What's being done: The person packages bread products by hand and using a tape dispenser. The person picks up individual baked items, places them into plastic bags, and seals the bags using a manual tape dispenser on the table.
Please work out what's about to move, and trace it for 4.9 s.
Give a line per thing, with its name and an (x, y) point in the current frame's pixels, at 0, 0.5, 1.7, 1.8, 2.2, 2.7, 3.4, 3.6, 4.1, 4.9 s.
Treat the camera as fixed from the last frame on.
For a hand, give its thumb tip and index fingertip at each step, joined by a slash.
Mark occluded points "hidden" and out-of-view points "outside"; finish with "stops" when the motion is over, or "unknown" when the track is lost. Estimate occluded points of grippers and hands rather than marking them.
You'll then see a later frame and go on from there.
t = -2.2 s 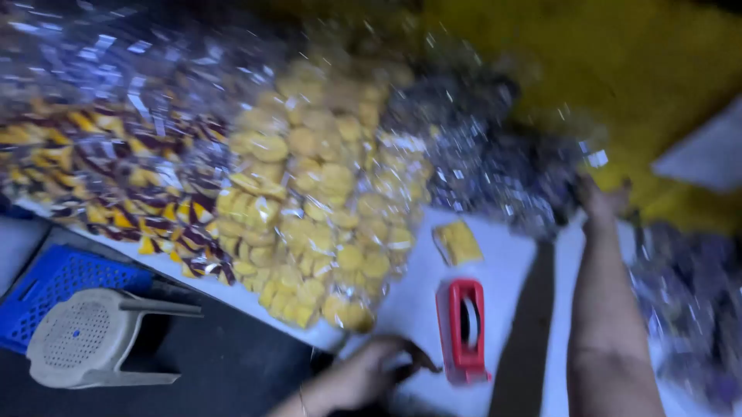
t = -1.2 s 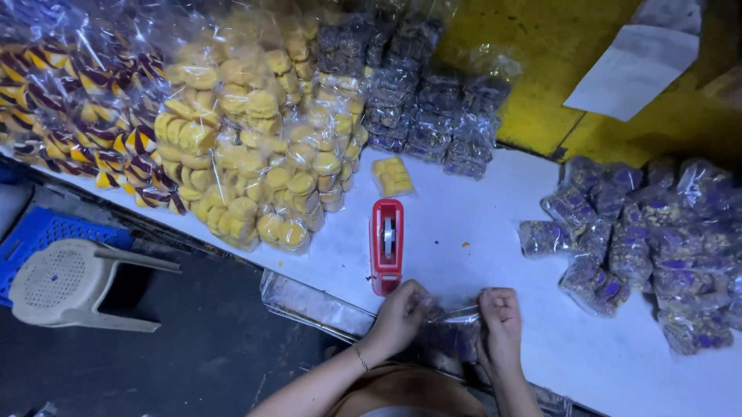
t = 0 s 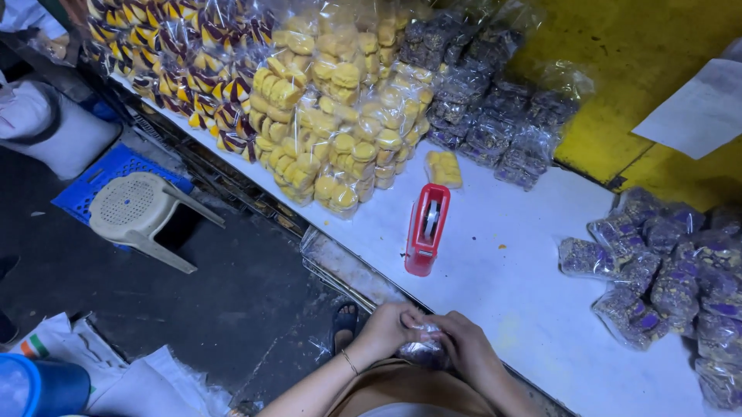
bag of purple pastries: (424, 344) (407, 315) (684, 250) outside outside hidden hidden hidden hidden hidden
bag of purple pastries: (518, 168) (518, 168) (518, 175) (530, 176) (463, 305) (451, 334) (425, 344) (412, 341) (406, 311) (468, 274)
left hand: (429, 338)/(424, 326) (407, 300)/(394, 306) (517, 151)/(520, 146) (536, 156)/(539, 156) (499, 247)/(498, 248) (463, 314)/(448, 304) (438, 326)/(441, 323) (425, 320)/(425, 310) (405, 273)/(397, 272) (471, 219)/(468, 214)
right hand: (437, 331)/(421, 318) (411, 298)/(437, 300) (640, 303)/(657, 297) (589, 266)/(614, 269) (497, 276)/(490, 284) (466, 325)/(464, 288) (437, 315)/(444, 304) (431, 323)/(434, 310) (409, 268)/(419, 277) (466, 238)/(478, 236)

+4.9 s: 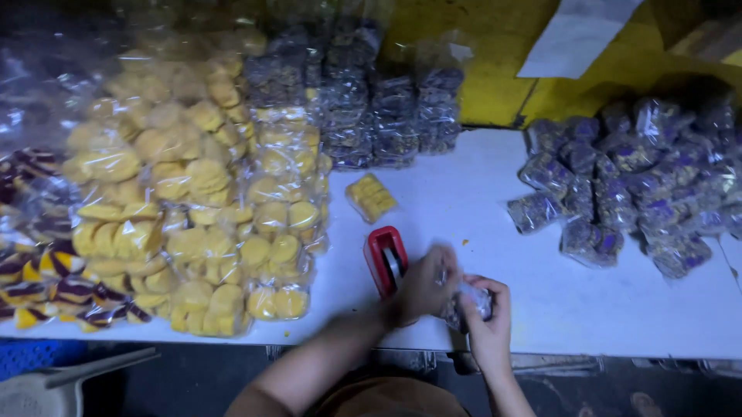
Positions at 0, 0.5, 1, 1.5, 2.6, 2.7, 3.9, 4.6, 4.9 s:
bag of purple pastries: (467, 302) (674, 162) hidden hidden hidden hidden hidden hidden hidden
bag of purple pastries: (394, 149) (426, 160) (517, 360) (515, 388) (416, 406) (414, 393) outside hidden hidden
bag of purple pastries: hidden hidden (594, 120) (594, 120) (594, 120) (594, 120) (594, 120) (562, 120) (537, 209)
left hand: (457, 271)/(451, 267) (448, 163)/(445, 163) (509, 315)/(505, 326) (518, 383)/(516, 376) (398, 387)/(388, 385) (395, 372)/(384, 369) (493, 278)/(484, 271) (488, 234)/(487, 228) (537, 195)/(513, 180)
right hand: (465, 297)/(475, 288) (496, 272)/(507, 249) (526, 354)/(527, 344) (510, 353)/(503, 332) (418, 333)/(426, 328) (399, 299)/(404, 300) (663, 152)/(688, 130) (578, 98)/(584, 86) (550, 196)/(549, 173)

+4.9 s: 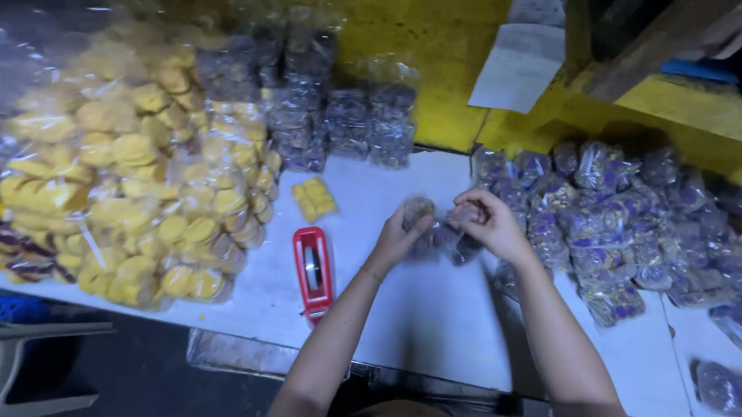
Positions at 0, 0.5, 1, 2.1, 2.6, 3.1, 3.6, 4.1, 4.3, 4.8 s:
bag of purple pastries: (438, 232) (372, 312) (379, 316) (370, 342) outside outside outside (328, 383) (338, 381) (363, 364)
left hand: (435, 217)/(425, 202) (359, 314)/(365, 309) (355, 309)/(349, 309) (337, 351)/(345, 346) outside/(254, 411) outside outside (286, 394)/(272, 405) (299, 398)/(285, 410) (328, 383)/(316, 398)
right hand: (459, 223)/(457, 199) (397, 315)/(393, 313) (389, 325)/(386, 322) (370, 350)/(363, 343) outside outside/(246, 415) outside (310, 304)/(321, 304) (306, 311)/(315, 308) (340, 403)/(339, 399)

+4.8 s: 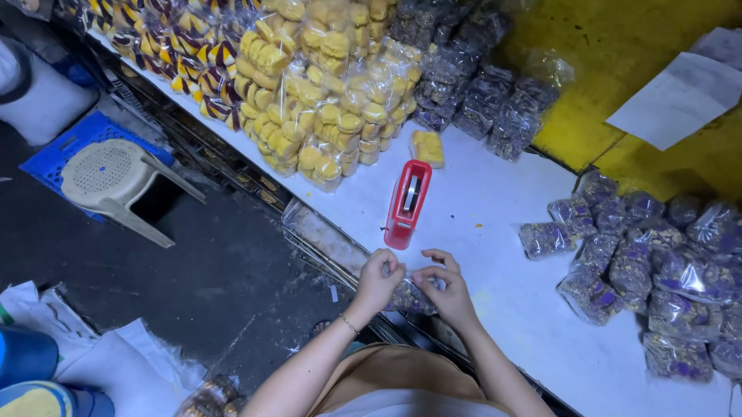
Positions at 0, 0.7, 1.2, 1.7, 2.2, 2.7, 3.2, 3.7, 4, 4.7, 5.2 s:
red tape dispenser: (407, 204) (407, 204) (407, 204) (391, 180) (388, 174) stops
bag of purple pastries: (412, 295) (417, 303) (463, 258) (506, 216) (550, 174) stops
bag of purple pastries: hidden hidden hidden hidden hidden (448, 71) (391, 162) (377, 269) (365, 280) (342, 265) (325, 197)
left hand: (404, 267)/(391, 272) (421, 284)/(406, 290) (323, 229)/(326, 221) (223, 136)/(226, 135) (228, 110)/(233, 110) (229, 105)/(234, 110) (366, 161)/(372, 142) (398, 253)/(394, 249) (372, 266)/(370, 261) (344, 254)/(341, 249) (331, 183)/(321, 181)
right hand: (415, 277)/(414, 276) (428, 294)/(430, 284) (477, 255)/(493, 242) (356, 182)/(398, 172) (362, 189)/(392, 168) (443, 57)/(464, 67) (431, 157)/(429, 160) (386, 255)/(379, 251) (383, 258)/(373, 253) (352, 244)/(348, 254) (370, 178)/(370, 186)

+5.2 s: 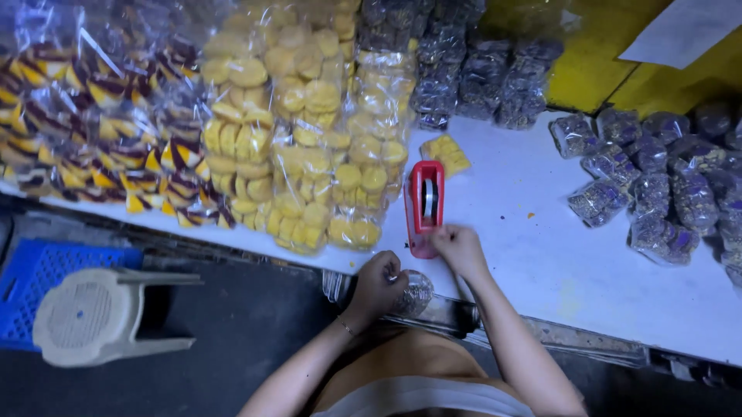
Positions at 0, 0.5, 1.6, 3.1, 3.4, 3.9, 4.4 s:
bag of purple pastries: (409, 292) (460, 267) hidden hidden hidden hidden hidden
bag of purple pastries: hidden hidden (505, 226) (404, 306) (418, 291) (508, 256) hidden
left hand: (405, 271)/(395, 275) (452, 263)/(469, 265) (494, 217)/(494, 206) (402, 282)/(390, 282) (409, 268)/(399, 272) (498, 245)/(495, 250) (477, 252)/(484, 246)
right hand: (429, 236)/(431, 243) (467, 243)/(480, 242) (519, 181)/(516, 192) (409, 276)/(425, 286) (432, 231)/(439, 241) (505, 245)/(513, 241) (539, 88)/(557, 83)

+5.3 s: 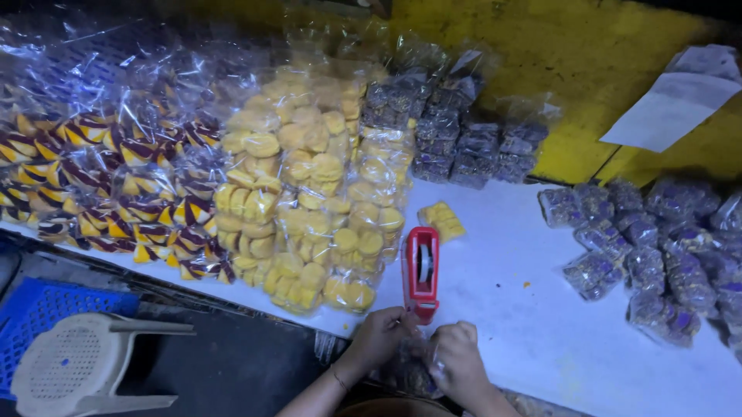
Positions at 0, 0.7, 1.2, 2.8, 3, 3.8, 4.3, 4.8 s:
bag of purple pastries: (409, 368) (375, 386) (399, 373) hidden hidden hidden hidden hidden
bag of purple pastries: (522, 139) (522, 139) (522, 139) (512, 176) (474, 309) (352, 358) (369, 378) (401, 383)
left hand: (415, 318)/(415, 332) (373, 374)/(372, 369) (393, 345)/(379, 350) (464, 330)/(476, 320) (449, 297)/(450, 292) (321, 330)/(326, 331) (374, 364)/(372, 358) (407, 368)/(399, 358)
right hand: (427, 358)/(429, 359) (383, 371)/(377, 365) (423, 296)/(424, 300) (539, 182)/(540, 183) (499, 273)/(501, 281) (381, 360)/(399, 299) (373, 351)/(367, 350) (412, 361)/(400, 349)

